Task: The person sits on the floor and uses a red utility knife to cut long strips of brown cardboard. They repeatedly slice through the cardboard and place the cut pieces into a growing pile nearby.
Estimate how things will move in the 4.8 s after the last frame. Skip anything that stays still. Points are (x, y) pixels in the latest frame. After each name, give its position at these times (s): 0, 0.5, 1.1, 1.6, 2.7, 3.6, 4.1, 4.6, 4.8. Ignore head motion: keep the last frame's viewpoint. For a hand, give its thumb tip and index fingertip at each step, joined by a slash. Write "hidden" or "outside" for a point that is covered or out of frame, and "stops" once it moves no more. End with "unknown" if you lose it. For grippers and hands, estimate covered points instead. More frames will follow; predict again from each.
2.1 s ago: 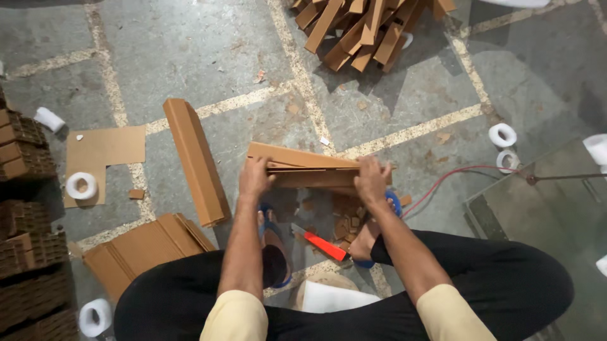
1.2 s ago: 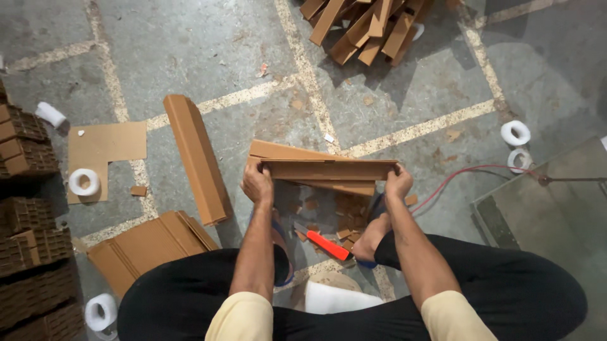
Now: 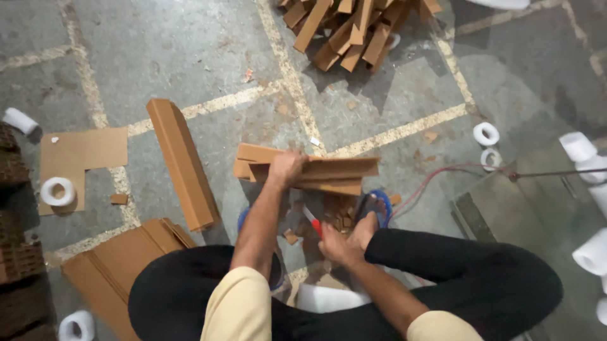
red utility knife: (316, 225) (327, 182) (321, 179) (316, 170) (331, 179) (317, 231) (324, 238) stops
notched cardboard template strip: (316, 171) (316, 168) (317, 169) (319, 167) (318, 168) (322, 169) (331, 189) (312, 216) (312, 216)
folded brown cardboard strip: (316, 162) (316, 159) (317, 161) (318, 160) (321, 161) (324, 159) (321, 160) (388, 132) (390, 136)
left hand: (301, 162)/(303, 161) (302, 160)/(302, 160) (303, 160)/(303, 161) (304, 166)/(304, 162) (312, 163)/(313, 162) (313, 169)/(316, 154) (316, 192)/(322, 179) (369, 149)/(366, 146) (385, 151)/(393, 151)
right hand: (323, 242)/(323, 226) (327, 190)/(332, 177) (321, 192)/(327, 186) (316, 176)/(323, 176) (329, 189)/(337, 187) (322, 221)/(326, 216) (329, 155)/(324, 153) (383, 144)/(383, 141) (404, 157)/(402, 159)

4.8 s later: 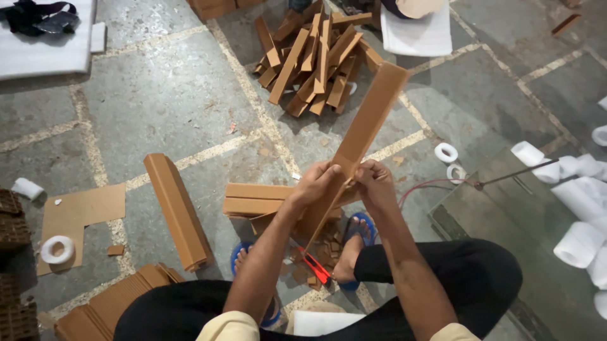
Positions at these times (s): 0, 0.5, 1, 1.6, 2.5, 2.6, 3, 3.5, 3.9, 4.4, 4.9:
notched cardboard template strip: (275, 219) (275, 219) (275, 219) (275, 219) (306, 212) (305, 213) (302, 207) (283, 207) (293, 204) stops
folded brown cardboard strip: (349, 156) (343, 169) (336, 187) (310, 136) hidden hidden hidden hidden hidden hidden hidden
folded brown cardboard strip: hidden hidden hidden hidden (166, 183) (202, 163) (299, 196) (284, 202) (293, 199) stops
left hand: (342, 166)/(350, 167) (339, 171)/(344, 170) (326, 192)/(323, 191) (277, 155)/(277, 156) (191, 204)/(169, 201) (208, 188)/(202, 179) (283, 195)/(280, 196) (233, 214)/(230, 210) (235, 212)/(233, 209) (235, 210)/(232, 208) (226, 203)/(220, 199)
right hand: (359, 170)/(359, 172) (356, 176)/(351, 182) (334, 209)/(334, 210) (312, 183)/(313, 181) (330, 213)/(323, 206) (330, 214)/(322, 206) (324, 206)/(320, 199) (331, 197)/(328, 185) (347, 194)/(348, 189) (350, 193)/(351, 187) (340, 201)/(353, 197)

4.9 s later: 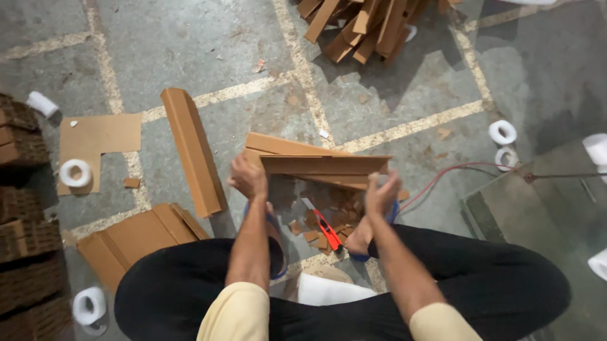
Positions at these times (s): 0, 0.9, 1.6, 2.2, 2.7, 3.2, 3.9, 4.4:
red utility knife: (325, 228) (330, 215) (334, 184) (333, 185) (336, 181) (341, 182) (341, 172) (338, 245)
notched cardboard template strip: (325, 167) (318, 168) (327, 173) (326, 172) (327, 168) (325, 171) (327, 168) (336, 179)
folded brown cardboard strip: (325, 158) (319, 159) (327, 164) (326, 165) (327, 161) (327, 162) (327, 160) (335, 169)
left hand: (252, 158)/(245, 152) (309, 160)/(311, 159) (317, 165)/(315, 165) (315, 167)/(316, 164) (314, 162)/(315, 162) (322, 161)/(322, 159) (322, 161)/(324, 159) (323, 185)/(329, 164)
right hand: (372, 174)/(388, 172) (339, 229)/(336, 217) (331, 195)/(338, 188) (330, 196)/(338, 194) (334, 193)/(342, 192) (338, 192)/(346, 189) (340, 184)/(348, 181) (337, 207)/(339, 194)

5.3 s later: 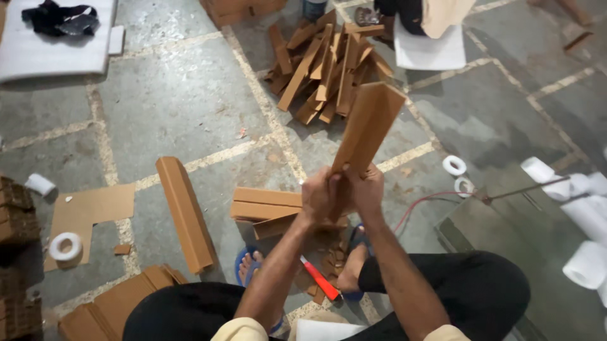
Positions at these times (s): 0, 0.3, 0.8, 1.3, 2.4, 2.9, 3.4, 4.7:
notched cardboard template strip: (289, 225) (289, 225) (289, 225) (289, 225) (306, 208) (308, 216) (310, 211) (297, 215)
folded brown cardboard strip: (355, 156) (367, 167) (352, 190) (314, 172) (328, 38) stops
folded brown cardboard strip: hidden hidden hidden hidden (179, 206) (228, 179) (299, 201) (303, 213)
left hand: (336, 175)/(337, 171) (359, 176)/(364, 178) (350, 182)/(354, 188) (306, 173)/(306, 176) (195, 219)/(169, 225) (225, 188)/(224, 181) (279, 192)/(273, 192) (248, 223)/(244, 220)
right hand: (347, 166)/(347, 163) (373, 179)/(373, 183) (366, 185)/(361, 195) (327, 238)/(324, 218) (323, 208)/(322, 200) (326, 222)/(319, 213) (327, 217)/(323, 209) (355, 208)/(360, 203)

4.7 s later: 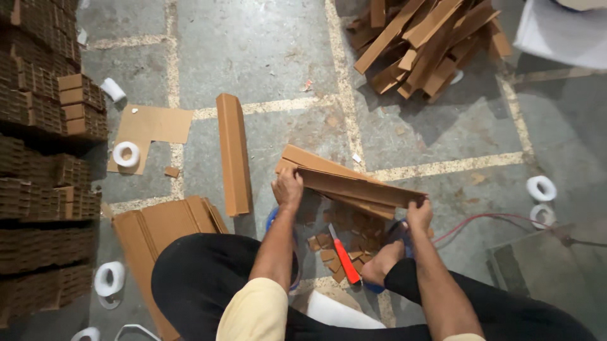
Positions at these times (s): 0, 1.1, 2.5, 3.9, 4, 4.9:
red utility knife: (345, 260) (369, 208) (354, 185) (364, 189) (363, 183) (347, 244)
notched cardboard template strip: (356, 189) (357, 172) (349, 183) (351, 173) (351, 173) (359, 171)
folded brown cardboard strip: (356, 181) (361, 163) (358, 176) (360, 173) (359, 173) (362, 166)
left hand: (297, 173)/(293, 169) (342, 164)/(346, 163) (342, 178)/(344, 174) (352, 172)/(353, 170) (352, 173)/(353, 170) (341, 179)/(352, 161)
right hand: (414, 193)/(421, 189) (363, 217)/(371, 202) (354, 192)/(362, 193) (362, 200)/(372, 200) (361, 194)/(370, 195) (360, 192)/(366, 179)

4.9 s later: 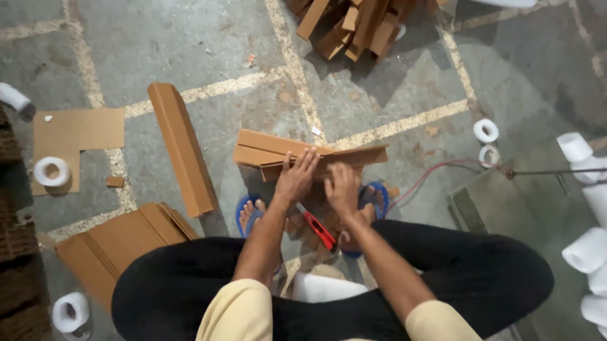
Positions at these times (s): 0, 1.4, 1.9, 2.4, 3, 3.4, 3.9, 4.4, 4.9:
notched cardboard template strip: (325, 165) (352, 198) (352, 198) (352, 198) (328, 179) (327, 187) (334, 187) (338, 177) (328, 170)
folded brown cardboard strip: (325, 156) (401, 152) (372, 124) (399, 16) (379, 20) stops
folded brown cardboard strip: (182, 149) (182, 149) (182, 149) (182, 149) (182, 149) (180, 153) (310, 143) (320, 168) (322, 165)
left hand: (308, 174)/(316, 154) (401, 152)/(405, 149) (360, 132)/(351, 129) (421, 311)/(460, 262) (220, 114)/(186, 93) (199, 174)/(174, 176) (288, 148)/(294, 143) (287, 169)/(286, 159) (260, 166)/(256, 163)
right hand: (329, 182)/(332, 169) (410, 162)/(403, 166) (355, 198)/(351, 179) (421, 34)/(435, 31) (341, 172)/(347, 159) (351, 180)/(349, 172) (349, 182)/(344, 171) (355, 174)/(356, 157) (372, 170)/(380, 164)

